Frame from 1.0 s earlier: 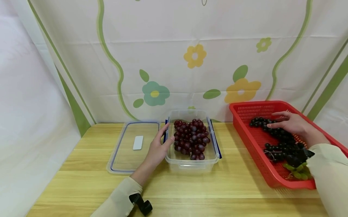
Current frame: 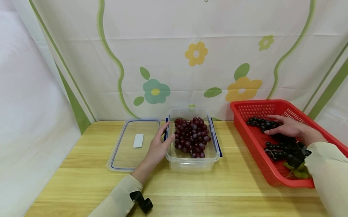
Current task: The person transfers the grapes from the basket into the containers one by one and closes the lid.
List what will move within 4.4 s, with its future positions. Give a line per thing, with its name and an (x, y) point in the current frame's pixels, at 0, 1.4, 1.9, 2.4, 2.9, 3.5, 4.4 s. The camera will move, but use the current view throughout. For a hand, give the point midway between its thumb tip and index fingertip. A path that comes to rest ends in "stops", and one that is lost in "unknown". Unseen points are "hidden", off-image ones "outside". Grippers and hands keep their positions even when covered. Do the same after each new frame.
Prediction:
large blue-black grape bunch: (269, 127) (266, 128) (268, 128) (270, 125) (269, 122) (269, 117) (261, 110)
right hand: (269, 124) (262, 129) (263, 125) (264, 120) (266, 113) (267, 107) (261, 99)

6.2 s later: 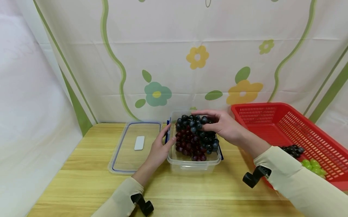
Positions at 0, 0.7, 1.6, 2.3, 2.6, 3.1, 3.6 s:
large blue-black grape bunch: (200, 130) (196, 143) (192, 151) stops
right hand: (197, 120) (197, 137) (190, 148) (197, 148) (195, 153) (194, 151) (207, 139)

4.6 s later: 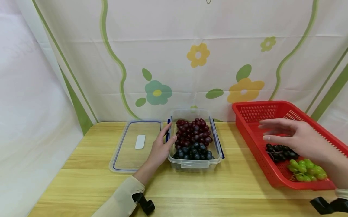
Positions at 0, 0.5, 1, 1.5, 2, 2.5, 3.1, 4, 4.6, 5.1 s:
small black grape bunch: (283, 153) (283, 153) (283, 153) (283, 153) (283, 151) (281, 152) (281, 153) (284, 142) (284, 126) (267, 116)
right hand: (263, 131) (278, 142) (284, 146) (278, 151) (278, 152) (277, 152) (277, 154) (281, 142) (279, 125) (264, 116)

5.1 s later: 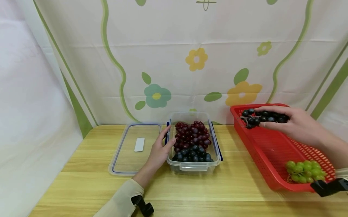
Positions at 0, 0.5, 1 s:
small black grape bunch: (263, 118) (244, 114) (225, 115)
right hand: (261, 118) (241, 115) (222, 115)

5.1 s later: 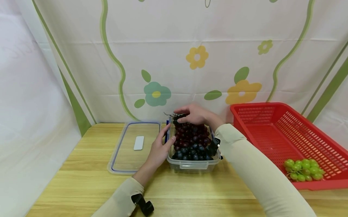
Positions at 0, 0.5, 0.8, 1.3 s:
right hand: (176, 116) (174, 125) (174, 127) (176, 124)

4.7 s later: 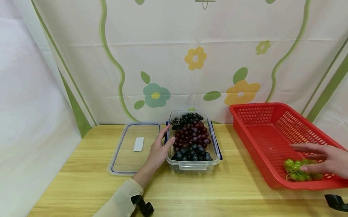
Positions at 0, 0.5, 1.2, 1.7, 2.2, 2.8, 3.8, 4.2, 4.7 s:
green grape bunch: (302, 170) (296, 168) (289, 164) (290, 166) (292, 169) (293, 171) (293, 156) (290, 144) (281, 137)
right hand: (297, 157) (293, 163) (290, 160) (287, 165) (286, 166) (286, 165) (287, 151) (286, 139) (278, 132)

